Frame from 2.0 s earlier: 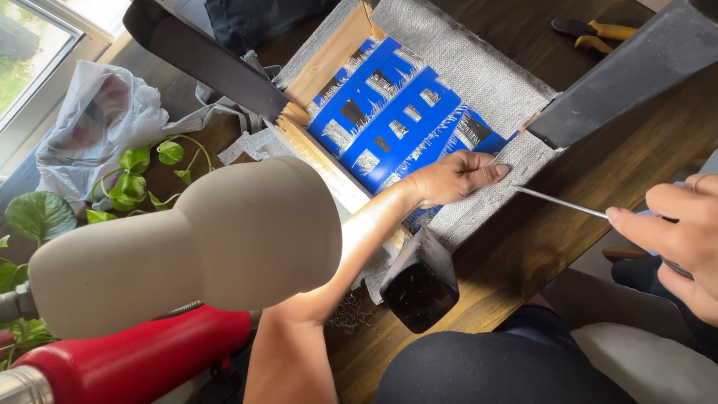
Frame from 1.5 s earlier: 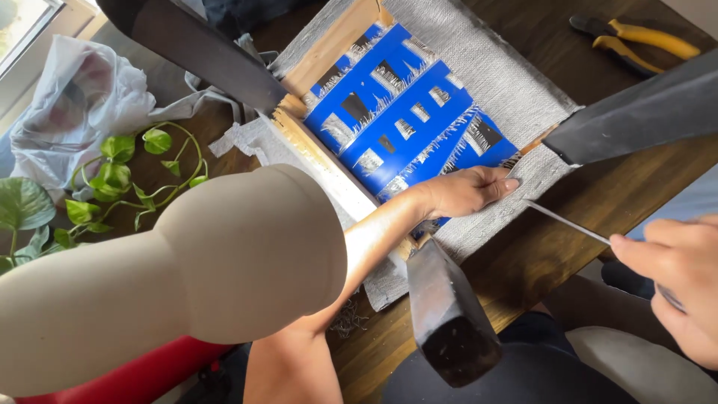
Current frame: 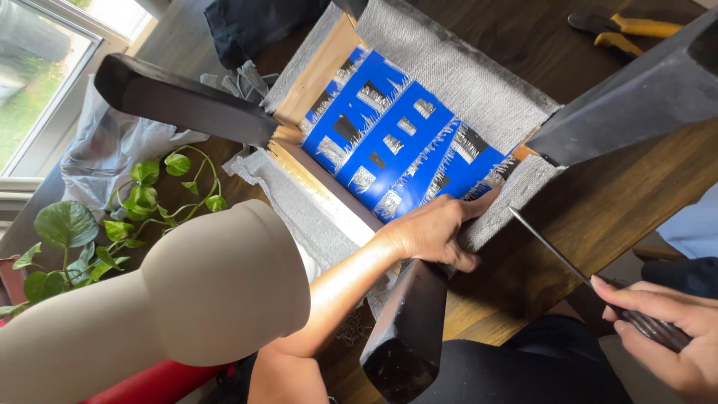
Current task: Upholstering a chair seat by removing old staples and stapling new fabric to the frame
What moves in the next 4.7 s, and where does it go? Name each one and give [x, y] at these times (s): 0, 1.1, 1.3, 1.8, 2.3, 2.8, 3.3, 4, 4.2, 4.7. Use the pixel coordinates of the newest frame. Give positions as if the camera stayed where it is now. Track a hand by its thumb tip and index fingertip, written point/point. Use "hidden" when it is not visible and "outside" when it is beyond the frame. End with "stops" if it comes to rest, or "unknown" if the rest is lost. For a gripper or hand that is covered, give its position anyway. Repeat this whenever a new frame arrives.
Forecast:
black-handled screwdriver: [600, 292] [617, 281] [615, 281] [598, 288] [569, 284] [603, 295] [616, 279] [573, 292] [566, 287] [600, 310]
right hand: [620, 322]/[596, 285] [631, 323]/[612, 271] [627, 321]/[611, 269] [607, 317]/[596, 278] [578, 312]/[568, 281] [615, 328]/[606, 287] [633, 303]/[609, 268] [580, 313]/[573, 288] [575, 307]/[569, 287] [593, 374]/[586, 286]

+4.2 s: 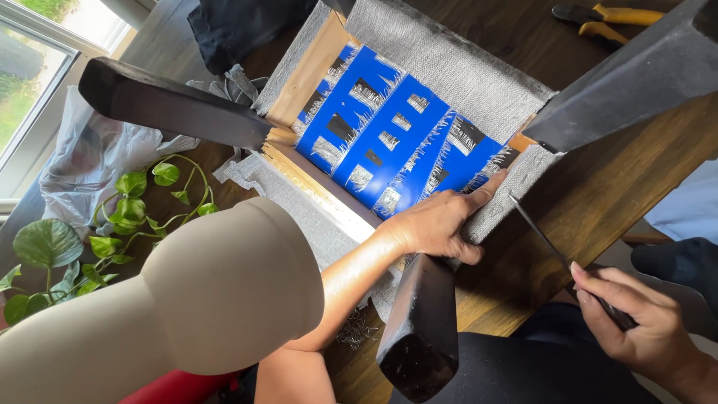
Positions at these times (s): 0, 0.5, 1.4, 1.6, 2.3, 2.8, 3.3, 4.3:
black-handled screwdriver: [574, 273] [609, 294] [650, 247] [650, 247] [617, 222] [623, 271] [616, 277] [563, 264]
left hand: [474, 253]/[505, 171] [476, 259]/[507, 168] [475, 262]/[517, 173] [476, 260]/[517, 173] [492, 258]/[523, 167] [490, 256]/[521, 168] stops
right hand: [584, 293]/[577, 273] [607, 359]/[593, 271] [675, 269]/[656, 251] [675, 263]/[655, 249] [659, 205]/[673, 238] [648, 278]/[626, 266] [638, 281]/[610, 276] [577, 276]/[569, 265]

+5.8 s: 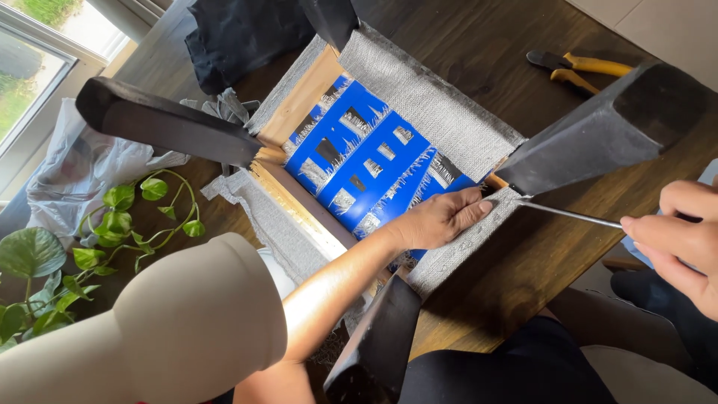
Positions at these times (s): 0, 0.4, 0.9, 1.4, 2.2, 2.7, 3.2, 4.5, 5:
black-handled screwdriver: [620, 227] [611, 225] [584, 218] [582, 238] [580, 264] [658, 211] [521, 113] stops
yellow-handled cutting pliers: [570, 68] [570, 68] [570, 68] [570, 68] [570, 68] [570, 68] [570, 68] [570, 309] [541, 275]
left hand: [488, 207]/[473, 222] [486, 211]/[480, 201] [488, 211]/[485, 204] [489, 208]/[485, 218] [489, 208]/[478, 224] [495, 203]/[479, 216] [483, 207]/[465, 210] [483, 202]/[467, 208] [481, 202]/[460, 208]
right hand: [645, 233]/[637, 231] [645, 234]/[648, 239] [639, 245]/[652, 257] unknown

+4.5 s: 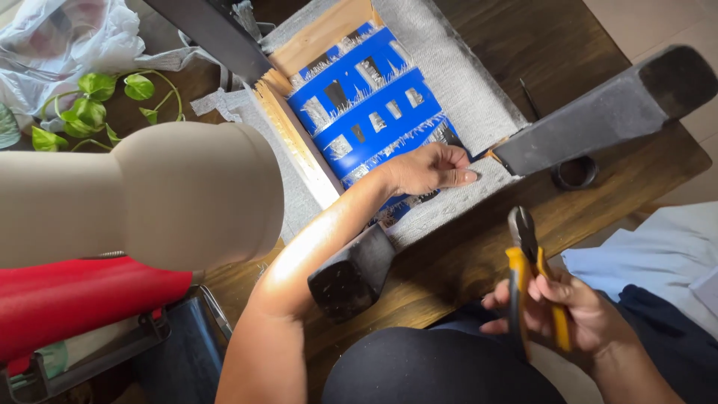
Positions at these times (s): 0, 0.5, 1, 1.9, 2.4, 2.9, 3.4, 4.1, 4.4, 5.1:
yellow-handled cutting pliers: [532, 275] [517, 240] [518, 256] [496, 251] [493, 229] [498, 230] [504, 246] [502, 251] [507, 245] [485, 241]
left hand: [474, 178]/[458, 181] [473, 178]/[451, 180] [475, 179]/[455, 181] [475, 173]/[454, 178] [475, 174]/[450, 178] [475, 174]/[448, 179] [470, 172]/[455, 166] [331, 196]/[333, 190] [297, 254]/[291, 248] [452, 221]/[467, 187]
right hand: [540, 284]/[519, 289] [543, 262]/[512, 261] [515, 288]/[528, 288] [499, 259]/[456, 269] [500, 231]/[452, 239] [489, 234]/[470, 245] [489, 268]/[485, 269] [513, 256]/[463, 257] [523, 239]/[468, 252] [474, 257]/[478, 241]

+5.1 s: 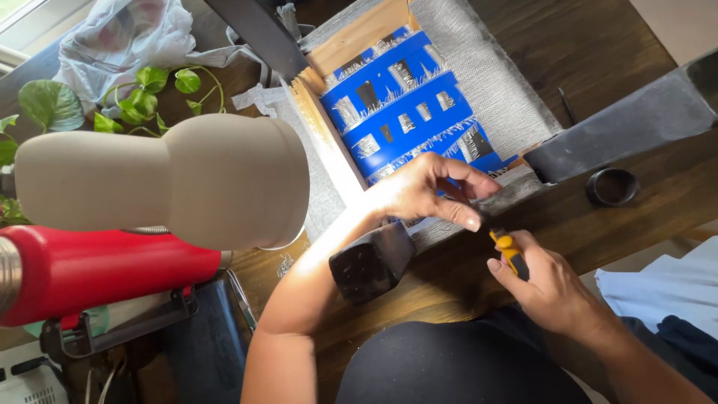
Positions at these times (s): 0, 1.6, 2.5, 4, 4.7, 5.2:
upholstered stool with dark legs: [409, 126] [408, 125] [410, 131] [410, 131] [406, 130] [397, 140]
yellow-handled cutting pliers: [506, 247] [506, 245] [522, 259] [511, 261] [501, 260] [492, 238]
left hand: [472, 223]/[491, 190] [461, 224]/[485, 193] [307, 244]/[300, 240] [309, 238]/[304, 228] [437, 230]/[452, 211] [442, 218]/[451, 201]
right hand: [494, 264]/[499, 249] [497, 260]/[502, 249] [519, 268]/[500, 274] [511, 264]/[488, 277] [488, 273]/[482, 270] [484, 259]/[483, 243]

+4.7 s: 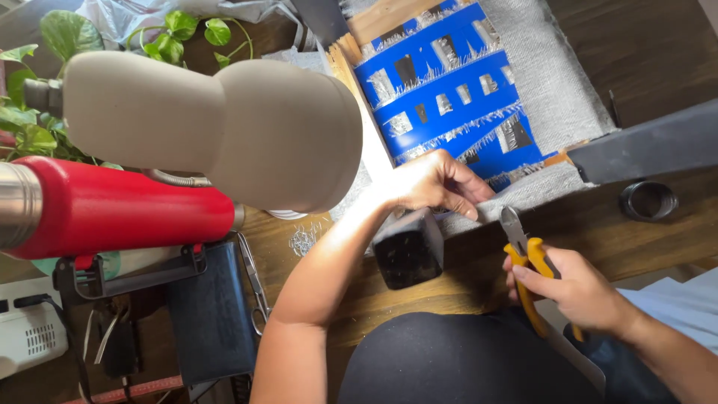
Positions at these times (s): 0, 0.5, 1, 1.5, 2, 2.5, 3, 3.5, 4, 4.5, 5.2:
yellow-handled cutting pliers: [530, 258] [527, 234] [516, 266] [495, 252] [507, 263] [498, 264] [498, 255] [494, 243] [507, 258] [501, 259] [498, 239]
left hand: [475, 218]/[493, 201] [491, 205]/[502, 188] [347, 237]/[319, 234] [421, 197]/[428, 194] [454, 221]/[458, 208] [453, 221]/[460, 208] [450, 222]/[465, 203] [454, 194]/[447, 197] [338, 254]/[331, 238] [481, 263]/[501, 281] [482, 238]/[499, 237]
right hand: [515, 270]/[506, 266] [518, 253]/[515, 238] [512, 275]/[492, 280] [486, 274]/[487, 268] [510, 274]/[475, 279] [501, 265]/[470, 286] [529, 249]/[510, 286] [492, 259]/[467, 272] [497, 265]/[492, 287] [484, 255]/[491, 278] [519, 329]/[510, 206]

